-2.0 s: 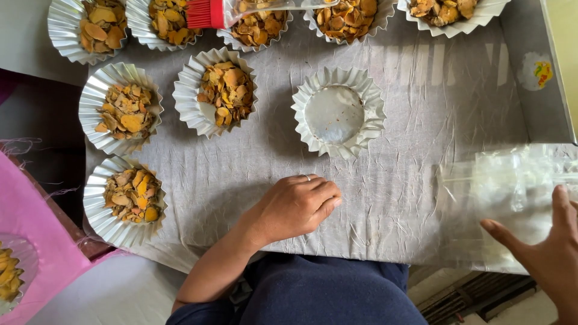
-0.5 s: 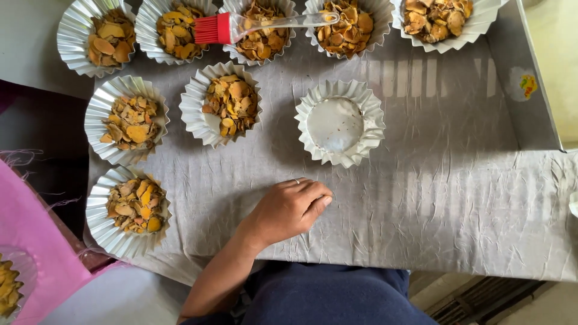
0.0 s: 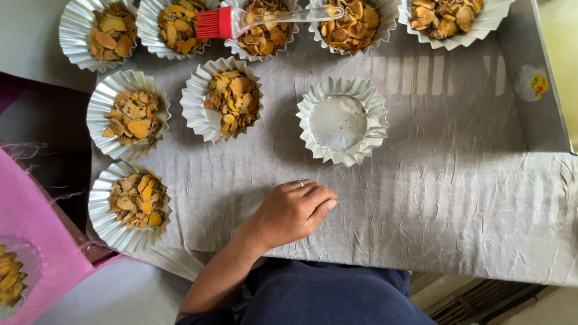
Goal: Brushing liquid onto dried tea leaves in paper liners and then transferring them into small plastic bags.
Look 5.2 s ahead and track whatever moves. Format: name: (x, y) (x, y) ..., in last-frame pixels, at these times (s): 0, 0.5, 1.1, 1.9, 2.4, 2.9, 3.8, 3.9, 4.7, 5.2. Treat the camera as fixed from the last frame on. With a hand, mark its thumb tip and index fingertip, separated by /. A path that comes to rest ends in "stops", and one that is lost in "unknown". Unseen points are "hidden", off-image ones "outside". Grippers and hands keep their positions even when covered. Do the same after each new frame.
red silicone brush with clear handle: (260, 19) (260, 19) (260, 19) (260, 19) (264, 22) (259, 58) (246, 142) (269, 138) (248, 132) (243, 131)
fluted silver cup with few slices: (343, 120) (343, 120) (372, 119) (411, 114) stops
fluted silver cup full of dried slices: (222, 99) (222, 99) (217, 104) (323, 109) stops
left hand: (333, 203)/(331, 204) (245, 202)/(241, 191) (229, 147)/(229, 135) (324, 156)/(320, 138) (253, 39)/(258, 19) unknown

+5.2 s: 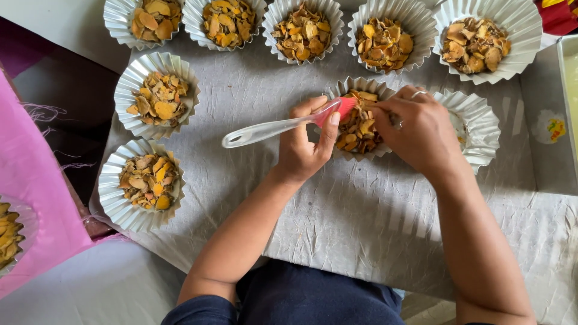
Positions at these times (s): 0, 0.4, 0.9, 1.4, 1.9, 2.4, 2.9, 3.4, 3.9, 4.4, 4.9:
red silicone brush with clear handle: (291, 124) (286, 116) (291, 120) (321, 134) (296, 125) (296, 124) (298, 119) (288, 122) (306, 125) (292, 117) (293, 122)
dried orange slice: (368, 105) (421, 109) hidden hidden hidden hidden hidden hidden hidden hidden hidden
dried orange slice: hidden hidden hidden hidden hidden (379, 121) (424, 118) hidden hidden hidden hidden
left hand: (336, 116)/(324, 97) (333, 113)/(329, 100) (334, 117)/(325, 100) (351, 130)/(348, 115) (339, 120)/(330, 103) (342, 122)/(332, 105) (341, 117)/(336, 104) (336, 113)/(324, 99) (348, 119)/(340, 106) (335, 115)/(324, 98) (340, 120)/(330, 104)
right hand: (372, 115)/(375, 113) (437, 113)/(437, 115) (369, 132)/(375, 120) (384, 117)/(383, 113) (408, 116)/(406, 107) (381, 115)/(383, 114) (432, 114)/(438, 107) (359, 119)/(367, 111) (386, 121)/(383, 107) (393, 118)/(392, 102) (376, 113)/(373, 110)

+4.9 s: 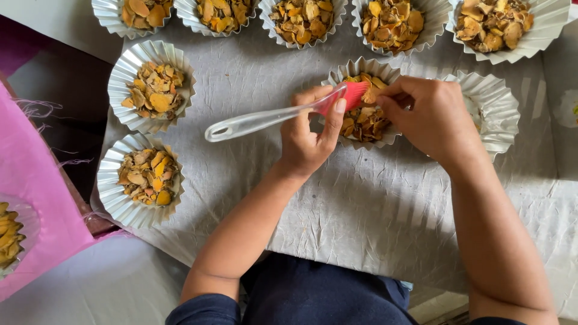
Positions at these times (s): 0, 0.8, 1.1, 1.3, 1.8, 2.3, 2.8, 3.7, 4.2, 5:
red silicone brush with clear handle: (289, 112) (279, 108) (284, 112) (302, 125) (293, 112) (291, 113) (299, 130) (298, 127) (299, 131) (297, 125)
dried orange slice: hidden hidden (372, 94) (387, 100) hidden hidden hidden hidden hidden hidden
dried orange slice: hidden hidden hidden hidden hidden hidden hidden (376, 100) (424, 104) hidden
left hand: (342, 108)/(330, 90) (332, 100)/(318, 83) (338, 103)/(324, 87) (352, 118)/(342, 103) (343, 105)/(333, 88) (344, 101)/(330, 85) (347, 114)/(337, 99) (347, 115)/(333, 97) (347, 116)/(335, 98) (345, 111)/(332, 94)
right hand: (381, 99)/(378, 96) (355, 122)/(354, 107) (375, 110)/(376, 105) (387, 101)/(387, 97) (448, 104)/(453, 95) (367, 119)/(372, 113) (429, 103)/(434, 102) (382, 106)/(377, 101) (437, 102)/(433, 92) (370, 117)/(373, 111)

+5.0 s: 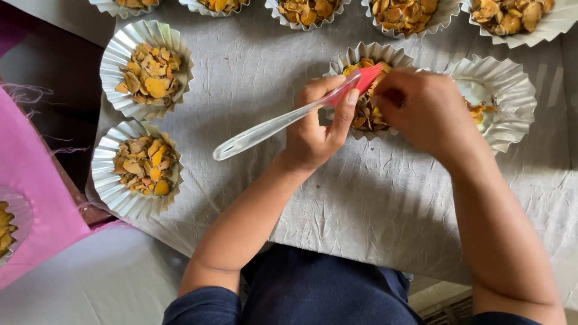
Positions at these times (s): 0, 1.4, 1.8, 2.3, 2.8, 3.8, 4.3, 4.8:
red silicone brush with clear handle: (301, 112) (299, 121) (328, 124) (309, 113) (307, 111) (303, 113) (299, 102) (294, 96)
dried orange slice: hidden (386, 77) (437, 81) hidden hidden hidden hidden hidden
left hand: (352, 97)/(339, 78) (349, 103)/(335, 85) (364, 105)/(361, 93) (354, 98)/(344, 79) (353, 97)/(345, 79) (358, 104)/(348, 84) (355, 90)/(349, 75) (350, 88)/(339, 71)
right hand: (377, 104)/(380, 98) (391, 78)/(393, 70) (443, 84)/(446, 80) (393, 86)/(391, 89) (388, 88)/(383, 80) (378, 102)/(388, 65) (389, 118)/(403, 73) (428, 99)/(440, 63)

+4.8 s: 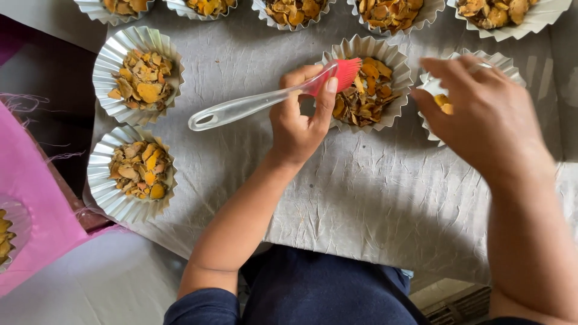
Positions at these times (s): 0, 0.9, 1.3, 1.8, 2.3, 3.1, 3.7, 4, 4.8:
red silicone brush with clear handle: (278, 96) (291, 111) (285, 105) (278, 107) (289, 99) (277, 106) (285, 101) stops
left hand: (332, 86)/(322, 70) (341, 97)/(331, 80) (335, 92)/(322, 74) (328, 90)/(314, 72) (343, 94)/(334, 77) (332, 91)/(317, 73) (334, 88)/(326, 69) (333, 91)/(324, 72) (333, 90)/(323, 73)
right hand: (413, 94)/(425, 59) (420, 90)/(423, 89) (412, 85)/(413, 69) (366, 84)/(363, 79) (447, 87)/(454, 78) (367, 90)/(374, 88) (458, 112)/(480, 112) (394, 89)/(393, 102) (414, 94)/(416, 94)

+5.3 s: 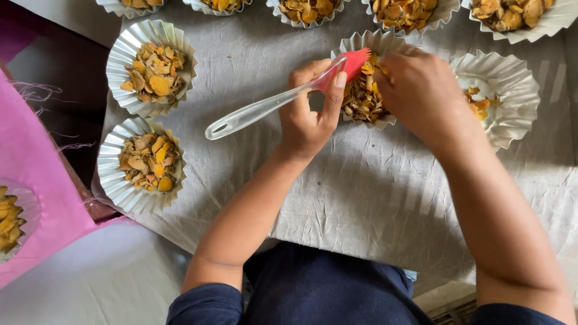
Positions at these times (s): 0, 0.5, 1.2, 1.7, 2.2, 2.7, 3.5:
red silicone brush with clear handle: (291, 95) (294, 97) (299, 88) (295, 89) (283, 92) (307, 98) (301, 90)
left hand: (341, 81)/(328, 63) (347, 85)/(334, 66) (348, 80)/(338, 62) (343, 80)/(332, 62) (339, 88)/(324, 67) (356, 93)/(346, 72) (348, 83)/(339, 64)
right hand: (382, 73)/(387, 77) (388, 72)/(381, 75) (442, 88)/(451, 82) (375, 84)/(392, 98) (375, 91)/(377, 79) (393, 87)/(393, 79) (386, 105)/(386, 107)

